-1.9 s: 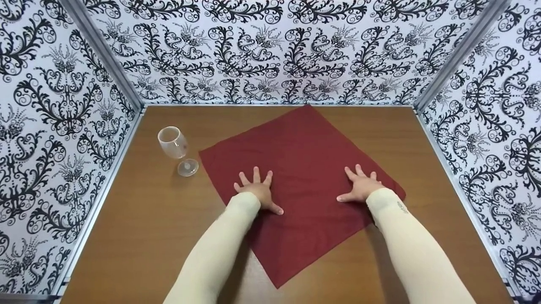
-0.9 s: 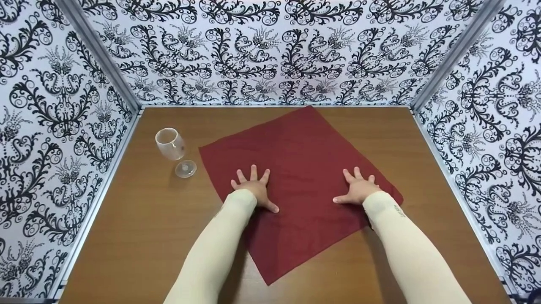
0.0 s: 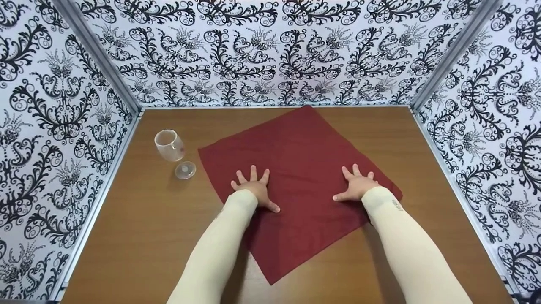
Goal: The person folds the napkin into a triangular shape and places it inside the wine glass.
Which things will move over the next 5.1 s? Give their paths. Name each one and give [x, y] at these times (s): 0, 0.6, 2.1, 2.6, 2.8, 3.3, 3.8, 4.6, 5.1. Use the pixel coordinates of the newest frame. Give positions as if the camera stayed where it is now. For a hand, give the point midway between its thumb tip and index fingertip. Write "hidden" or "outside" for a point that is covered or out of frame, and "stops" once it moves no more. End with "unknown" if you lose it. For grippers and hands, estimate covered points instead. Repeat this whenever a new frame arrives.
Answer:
dark red cloth napkin: [295, 181] [298, 178] [301, 175] [301, 175] [300, 174] [301, 170] stops
left hand: [275, 191] [278, 190] [282, 227] [275, 234] [270, 232] [270, 215] [264, 196] [282, 210] [280, 207]

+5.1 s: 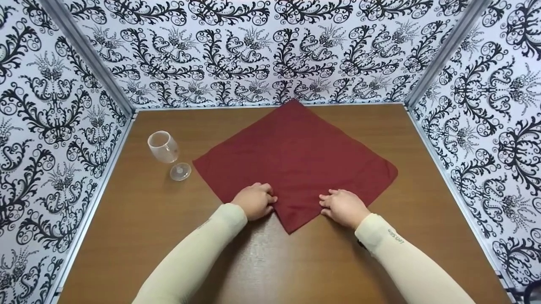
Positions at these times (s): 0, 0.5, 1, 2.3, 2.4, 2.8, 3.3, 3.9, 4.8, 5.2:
left hand: [276, 206] [277, 204] [276, 198] [289, 188] [288, 188] [317, 185] unknown
right hand: [322, 211] [314, 213] [315, 206] [304, 198] [304, 199] [272, 180] unknown

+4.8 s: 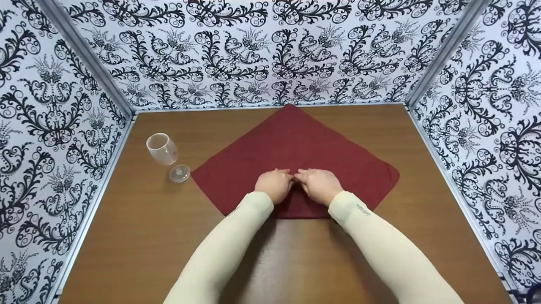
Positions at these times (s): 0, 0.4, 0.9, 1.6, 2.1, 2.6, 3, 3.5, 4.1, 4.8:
dark red cloth napkin: [294, 171] [295, 172] [295, 173] [295, 174] [295, 176] [295, 176] [296, 178] stops

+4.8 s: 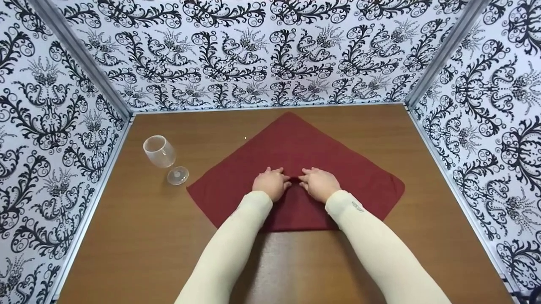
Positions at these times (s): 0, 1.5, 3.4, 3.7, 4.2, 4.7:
dark red cloth napkin: [295, 182] [295, 186] [295, 190] [295, 192] [296, 196] [296, 197]

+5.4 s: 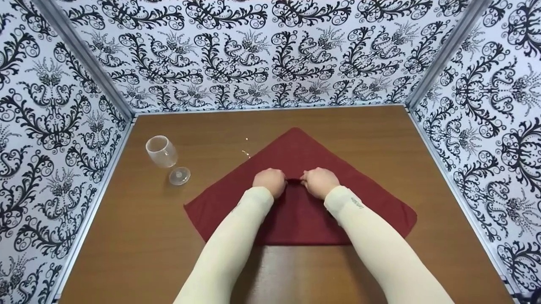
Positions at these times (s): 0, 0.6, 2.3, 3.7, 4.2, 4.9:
dark red cloth napkin: [297, 199] [297, 201] [297, 204] [297, 210] [296, 216] [296, 217]

